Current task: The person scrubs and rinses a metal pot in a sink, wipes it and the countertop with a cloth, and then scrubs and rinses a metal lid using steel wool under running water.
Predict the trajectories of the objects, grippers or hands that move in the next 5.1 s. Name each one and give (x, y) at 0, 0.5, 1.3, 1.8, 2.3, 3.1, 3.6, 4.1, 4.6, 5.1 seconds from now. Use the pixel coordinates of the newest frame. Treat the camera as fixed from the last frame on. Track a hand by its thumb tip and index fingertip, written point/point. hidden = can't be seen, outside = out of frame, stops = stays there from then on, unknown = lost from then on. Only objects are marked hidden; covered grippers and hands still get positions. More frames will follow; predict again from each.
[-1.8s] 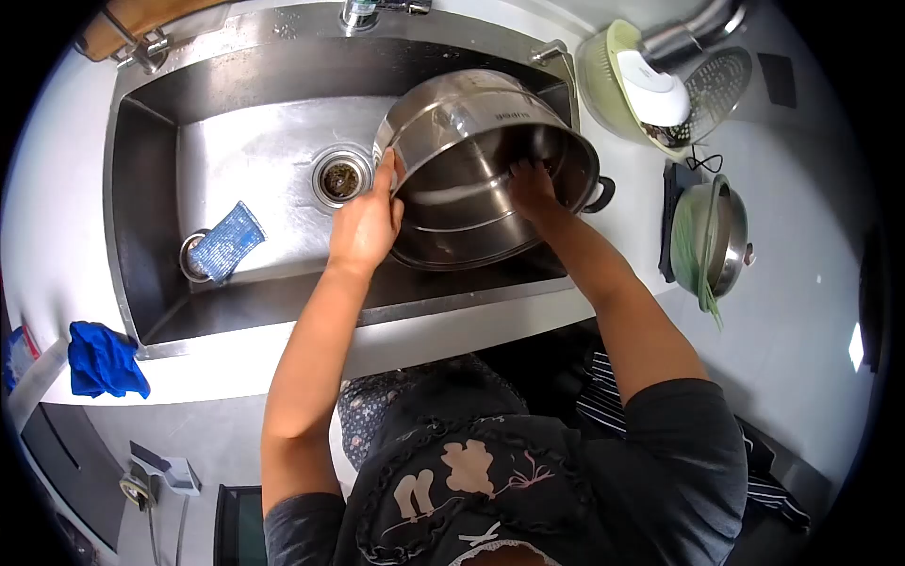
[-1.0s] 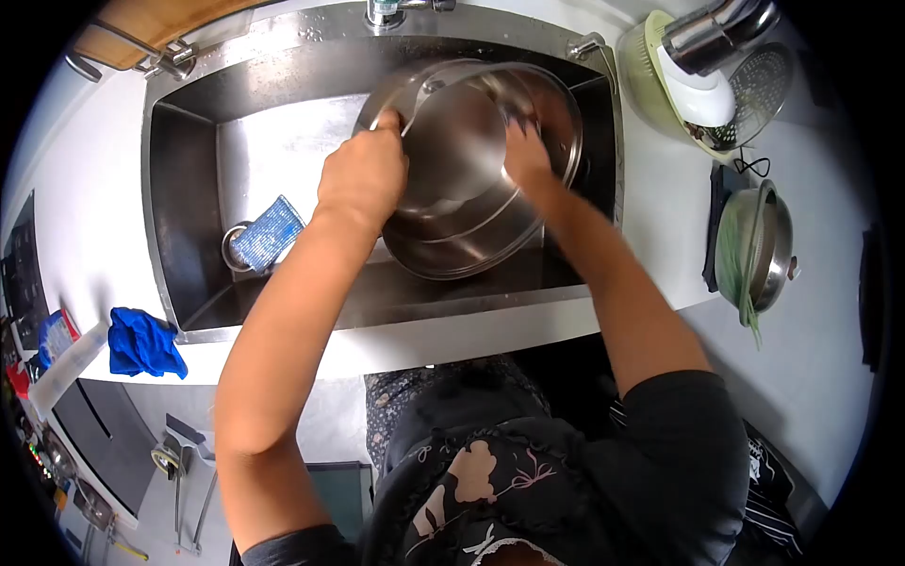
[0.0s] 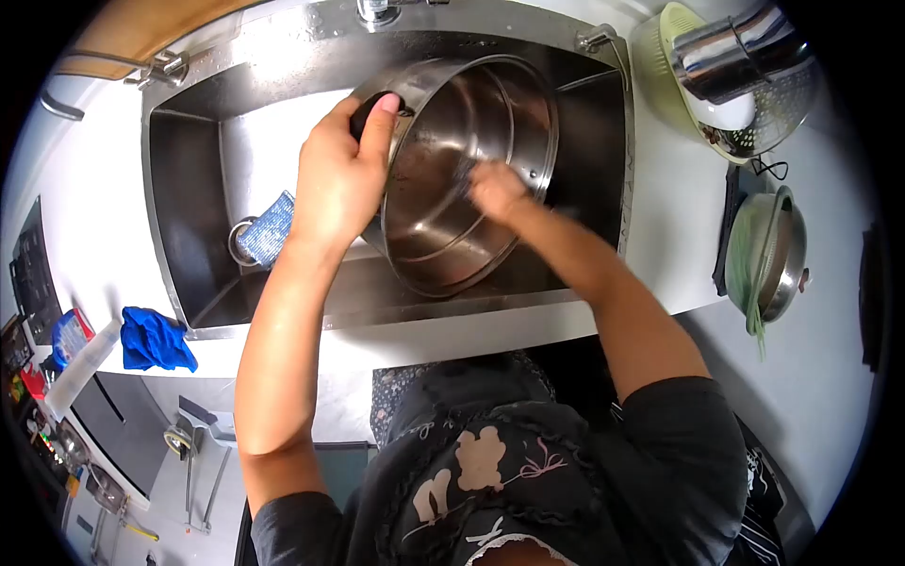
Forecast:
large steel pot with black handles: (455, 174) (498, 162) (527, 170) (534, 173) (513, 172) (420, 184) (420, 179) (427, 167) (434, 193) (655, 260)
steel wool scrubber: (468, 178) (503, 181) (514, 170) (514, 187) (512, 206) (544, 193) stops
left hand: (393, 103)/(381, 136) (441, 109)/(420, 128) (505, 118)/(471, 128) (482, 118)/(449, 138) (413, 110)/(403, 142) (268, 143)/(286, 172) (267, 143)/(288, 167) (268, 123)/(289, 147) (182, 181)/(212, 168) (478, 175)/(486, 157)
right hand: (478, 192)/(478, 187) (500, 203)/(500, 199) (513, 194)/(516, 184) (426, 220)/(423, 220) (513, 219)/(514, 217) (511, 32)/outside (505, 60)/(502, 31) (539, 157)/(538, 151) (664, 190)/(665, 161) unknown

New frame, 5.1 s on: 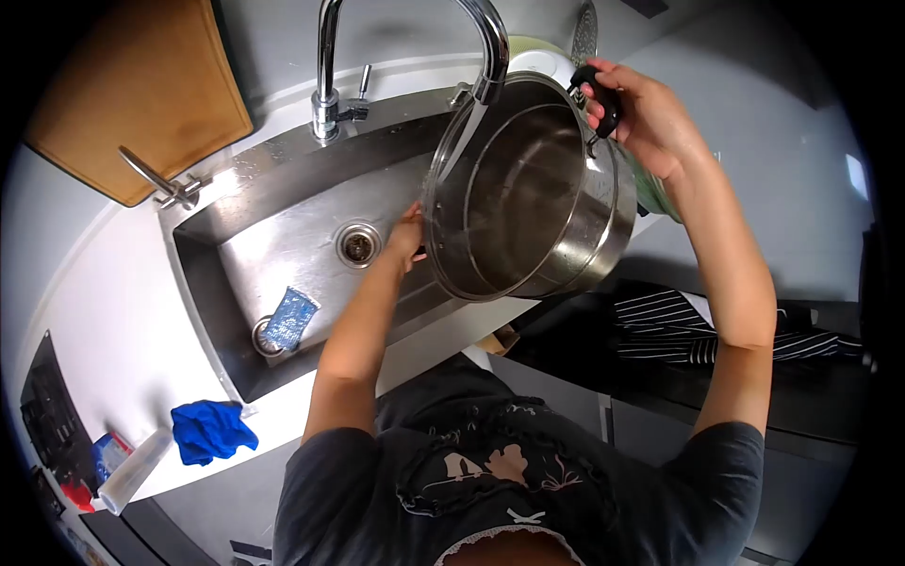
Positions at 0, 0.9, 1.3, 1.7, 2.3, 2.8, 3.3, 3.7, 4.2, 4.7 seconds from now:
large steel pot with black handles: (526, 188) (529, 178) (454, 251) (377, 240) (389, 198) (370, 191) (420, 154) (464, 150) (495, 161) (479, 215)
left hand: (421, 212)/(421, 202) (434, 203)/(446, 208) (329, 231)/(328, 242) (270, 208)/(243, 228) (344, 289)/(297, 276) (338, 306)/(307, 309) (359, 254)/(334, 255) (395, 219)/(374, 212) (421, 204)/(414, 199) (364, 199)/(350, 228)
right hand: (602, 76)/(587, 69) (575, 25)/(569, 28) (573, 140)/(558, 140) (484, 181)/(475, 182) (468, 168)/(468, 139) (461, 161)/(469, 132) (524, 146)/(537, 121) (565, 147)/(580, 126) (574, 122)/(587, 96) (549, 113)/(553, 121)

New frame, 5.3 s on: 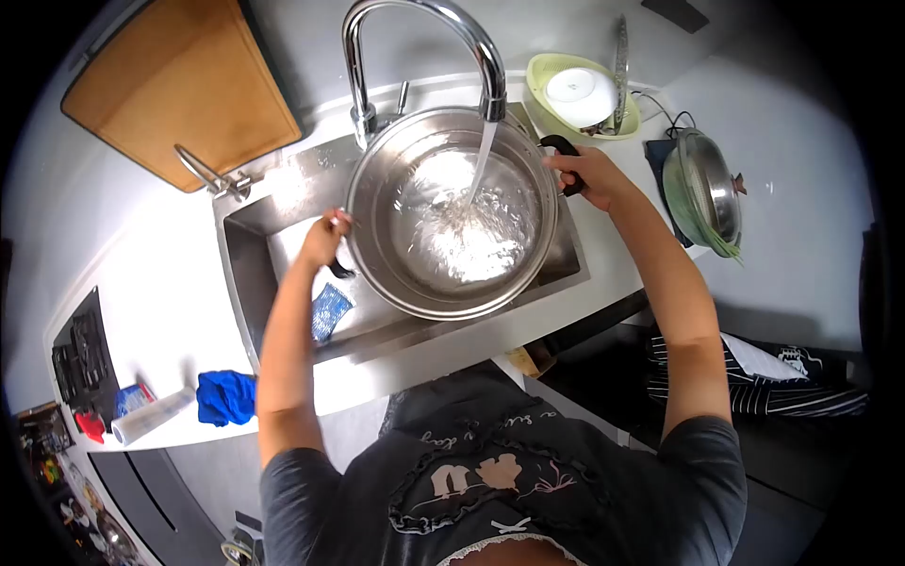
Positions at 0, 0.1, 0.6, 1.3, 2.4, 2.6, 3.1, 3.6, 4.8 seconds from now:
large steel pot with black handles: (452, 212) (465, 213) (465, 176) (484, 179) (408, 228) (411, 210) (471, 192) (524, 199) (459, 199)
left hand: (348, 222)/(347, 224) (375, 231)/(377, 233) (435, 247)/(440, 252) (436, 235)/(443, 239) (328, 212)/(310, 191) (321, 255)/(302, 213) (398, 243)/(381, 223) (442, 235)/(441, 237) (352, 187)/(368, 178)
right hand: (548, 159)/(559, 160) (538, 167)/(554, 160) (479, 220)/(479, 204) (498, 169)/(506, 142) (490, 177)/(492, 186) (507, 160)/(508, 168) (562, 140)/(561, 129) (561, 87)/(566, 93) (449, 171)/(447, 180)

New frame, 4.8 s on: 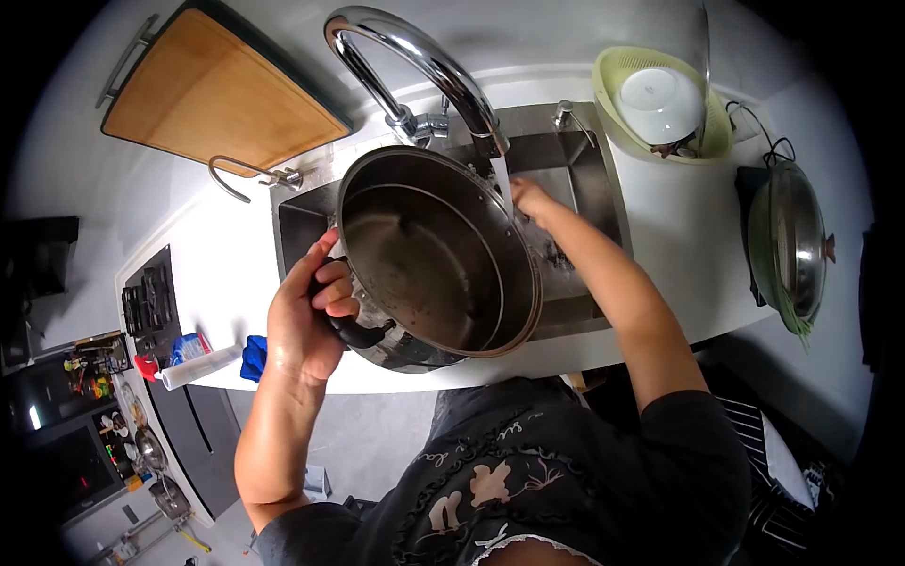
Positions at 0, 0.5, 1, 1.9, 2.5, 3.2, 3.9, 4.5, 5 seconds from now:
large steel pot with black handles: (436, 255) (375, 251) (353, 276) (359, 273) (318, 287) (344, 309) (321, 284) (281, 335) (260, 310)
blue cloth: (254, 358) (254, 358) (254, 358) (218, 382) (275, 332) (286, 261) (322, 345) (318, 263) (317, 373)
chrome faucet lever: (444, 108) (429, 99) (399, 111) (399, 111) (399, 111) hidden hidden hidden hidden
left hand: (314, 248)/(336, 233) (336, 234)/(349, 217) (364, 208)/(364, 196) (195, 386)/(204, 375) (313, 302)/(276, 263) (286, 206)/(317, 200) (336, 320)/(363, 307) (321, 235)/(343, 211) (320, 343)/(336, 318)
right hand: (496, 181)/(497, 187) (451, 86)/(444, 92) (404, 275)/(415, 278) (399, 233)/(406, 252) (352, 296)/(349, 252) (375, 309)/(406, 313) (357, 308)/(366, 302) (295, 379)/(304, 355) (276, 310)/(284, 300)

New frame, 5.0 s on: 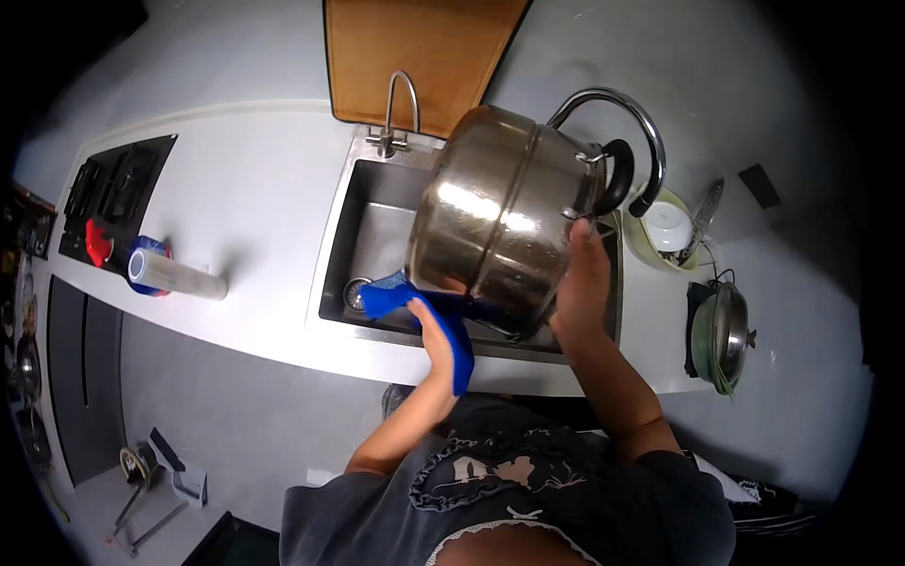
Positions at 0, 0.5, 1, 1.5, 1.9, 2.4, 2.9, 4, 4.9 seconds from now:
large steel pot with black handles: (502, 219) (483, 232) (498, 230) (514, 241) (529, 257) (539, 281) (524, 278) (277, 206) (259, 152)
blue cloth: (431, 323) (417, 232) (426, 329) (416, 293) (407, 261) (445, 218) (279, 294) (286, 327) (285, 314)
left hand: (420, 298)/(436, 282) (531, 251)/(520, 242) (484, 345)/(479, 329) (425, 259)/(454, 246) (381, 179)/(430, 181) (419, 226)/(447, 218) (298, 313)/(286, 286) (302, 342)/(295, 315) (304, 335)/(298, 312)
right hand: (585, 224)/(563, 222) (550, 207)/(524, 217) (614, 210)/(593, 205) (665, 256)/(629, 242) (679, 259)/(655, 259) (610, 277)/(611, 295) (601, 272)/(598, 281) (253, 217)/(261, 198) (280, 195)/(271, 186)

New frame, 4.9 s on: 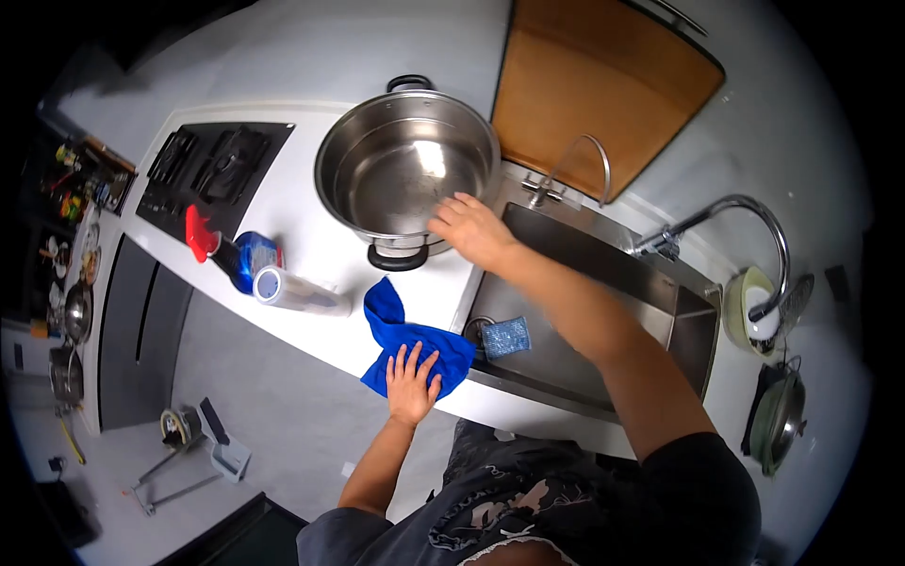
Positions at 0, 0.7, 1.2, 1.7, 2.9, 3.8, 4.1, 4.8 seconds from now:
blue cloth: (414, 348) (630, 373) (467, 362) (440, 362) (424, 358) (425, 351) (425, 350) (439, 328)
perforated steel steamer plate: (795, 304) (795, 304) (800, 307) (829, 335) (380, 168) (411, 167) stops
left hand: (437, 377)/(436, 354) (602, 340)/(612, 344) (454, 353)/(420, 335) (434, 331)/(414, 319) (412, 329)/(409, 318) (410, 322)/(408, 312) (408, 317)/(402, 308) (447, 359)/(423, 343)
right hand: (448, 236)/(438, 224) (611, 426)/(625, 387) (785, 331)/(789, 331) (821, 374)/(827, 367) (425, 193)/(402, 179) (399, 223)/(407, 193) (562, 334)/(569, 302) (806, 432)/(806, 443)

